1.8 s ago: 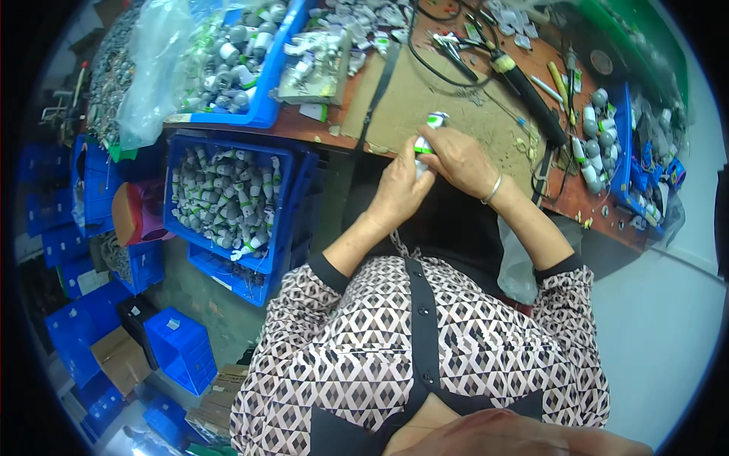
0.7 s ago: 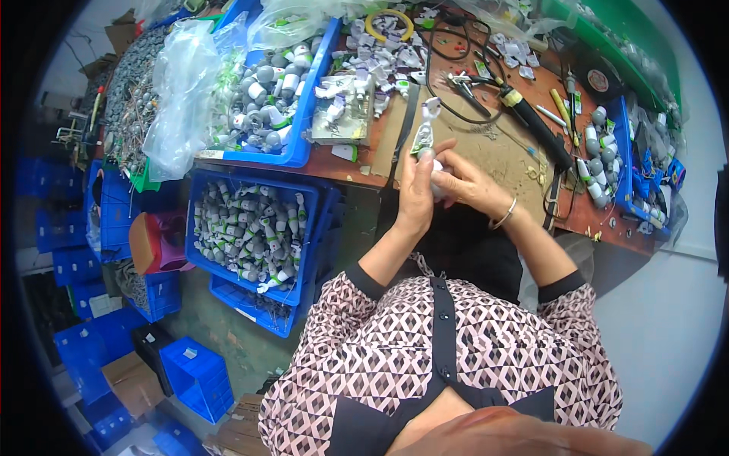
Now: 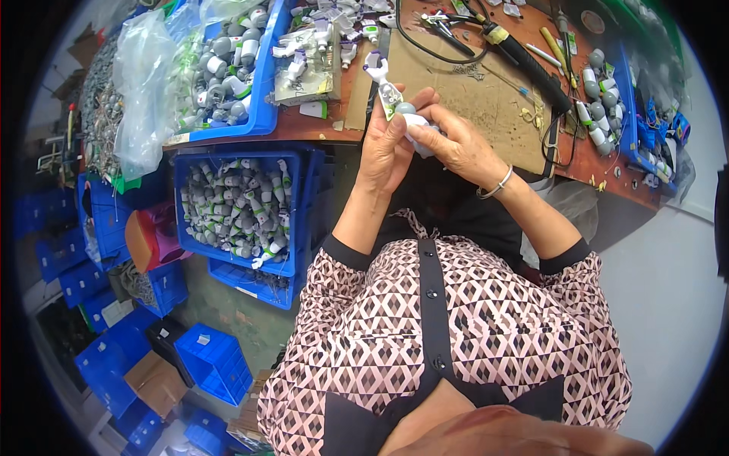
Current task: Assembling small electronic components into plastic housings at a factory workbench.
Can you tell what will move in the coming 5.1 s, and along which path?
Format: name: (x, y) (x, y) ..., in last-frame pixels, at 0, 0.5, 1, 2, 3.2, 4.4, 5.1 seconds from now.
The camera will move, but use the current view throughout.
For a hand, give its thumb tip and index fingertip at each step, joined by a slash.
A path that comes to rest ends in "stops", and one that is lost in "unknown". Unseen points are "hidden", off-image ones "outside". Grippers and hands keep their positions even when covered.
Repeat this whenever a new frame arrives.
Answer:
white, grey and green toy arm: (402, 109) (388, 111) (403, 112) (403, 119) (392, 118) (444, 157) (436, 147)
left hand: (400, 114)/(400, 85) (386, 113)/(394, 92) (402, 116)/(415, 97) (400, 121)/(412, 102) (390, 121)/(396, 106) (447, 165)/(455, 149) (450, 164)/(440, 138)
right hand: (412, 129)/(413, 124) (405, 72)/(412, 61) (262, 21)/(260, 24) outside outside (446, 120)/(429, 100) (438, 128)/(432, 105)

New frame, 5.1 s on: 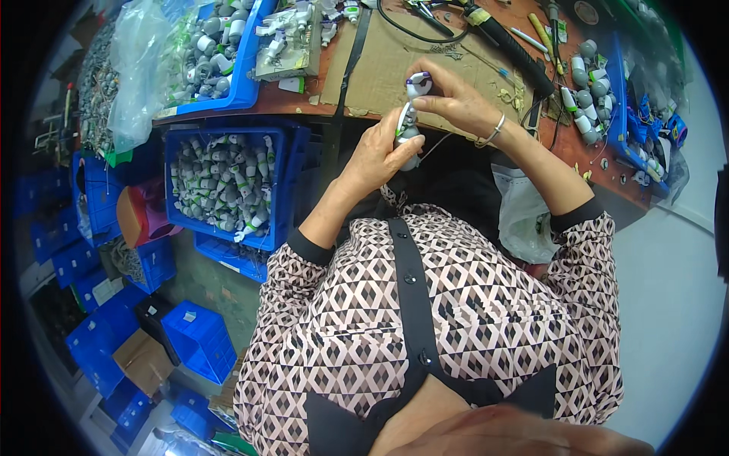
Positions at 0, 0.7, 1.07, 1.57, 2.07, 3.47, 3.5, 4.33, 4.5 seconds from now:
white, grey and green toy arm: (409, 123) (409, 128) (412, 127) (405, 122) (404, 120) (403, 127) (404, 128) (395, 118) (398, 118)
left hand: (422, 140)/(414, 115) (421, 137)/(420, 124) (425, 141)/(419, 119) (415, 128)/(421, 117) (411, 123)/(422, 114) (413, 132)/(416, 116) (413, 132)/(417, 117) (400, 122)/(408, 112) (402, 120)/(409, 111)
right hand: (410, 105)/(406, 83) (415, 101)/(411, 83) (417, 105)/(414, 86) (404, 95)/(400, 76) (409, 105)/(406, 100) (406, 112)/(407, 109) (407, 112)/(407, 109) (451, 77)/(445, 60) (445, 94)/(446, 85)

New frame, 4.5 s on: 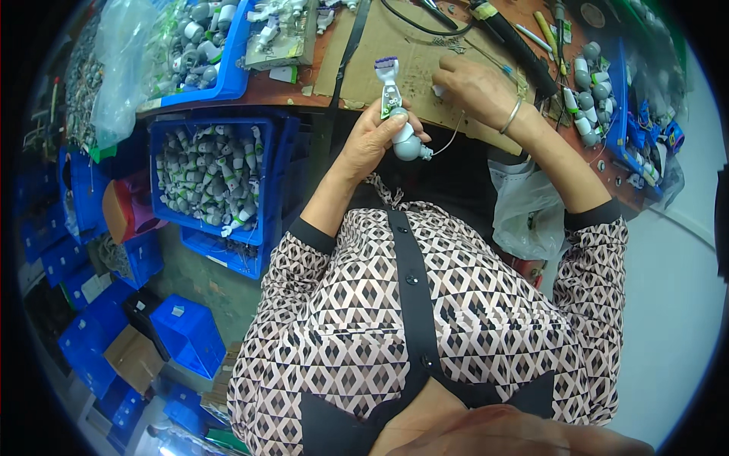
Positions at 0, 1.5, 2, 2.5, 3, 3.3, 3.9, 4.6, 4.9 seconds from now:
white, grey and green toy arm: (396, 112) (433, 119) (413, 152) (415, 173) (411, 171) (412, 170) (407, 169) (382, 148) (393, 144)
white shell cover with green trim: (440, 89) (430, 123) (413, 151) (416, 172) (413, 170) (413, 168) (409, 168) (389, 132) (397, 133)
left hand: (401, 114)/(408, 104) (442, 144)/(432, 119) (418, 170)/(410, 150) (423, 178)/(407, 176) (419, 181)/(404, 172) (416, 176)/(404, 168) (409, 176)/(398, 170) (377, 116)/(399, 156) (401, 135)/(398, 149)
right hand: (445, 88)/(447, 79) (438, 109)/(420, 101) (431, 143)/(425, 128) (430, 167)/(434, 160) (432, 181)/(428, 161) (431, 169)/(428, 160) (426, 167)/(421, 160) (399, 89)/(396, 112) (416, 111)/(407, 110)

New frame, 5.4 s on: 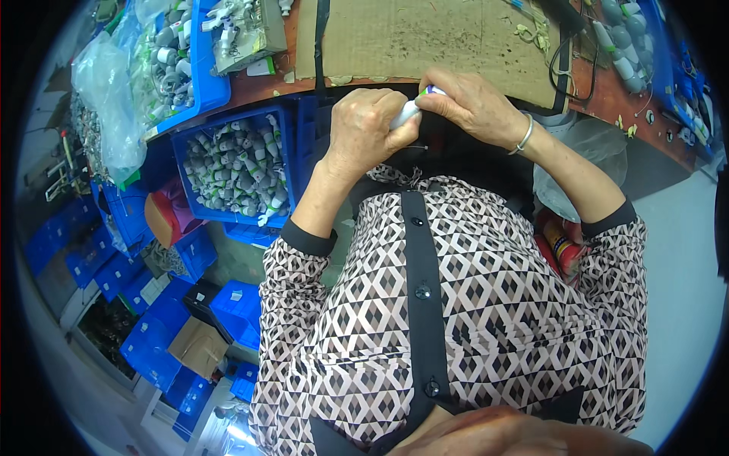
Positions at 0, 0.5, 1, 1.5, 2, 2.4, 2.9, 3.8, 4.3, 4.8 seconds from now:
white, grey and green toy arm: (403, 114) (397, 103) (399, 74) (392, 74) (385, 64) (348, 22) (357, 50) (391, 31) (415, 42) hidden
white shell cover with green trim: (406, 112) (401, 98) (403, 58) (403, 44) hidden hidden hidden hidden hidden hidden
left hand: (413, 116)/(397, 112) (417, 110)/(405, 94) (422, 91)/(387, 44) (407, 78)/(399, 58) (382, 67)/(391, 51) (340, 30)/(353, 6) (369, 63)/(352, 21) (393, 42)/(391, 16) (414, 41)/(414, 5) (417, 53)/(439, 37)
right hand: (423, 102)/(423, 89) (426, 86)/(421, 73) (406, 81)/(403, 37) (418, 65)/(406, 46) unknown

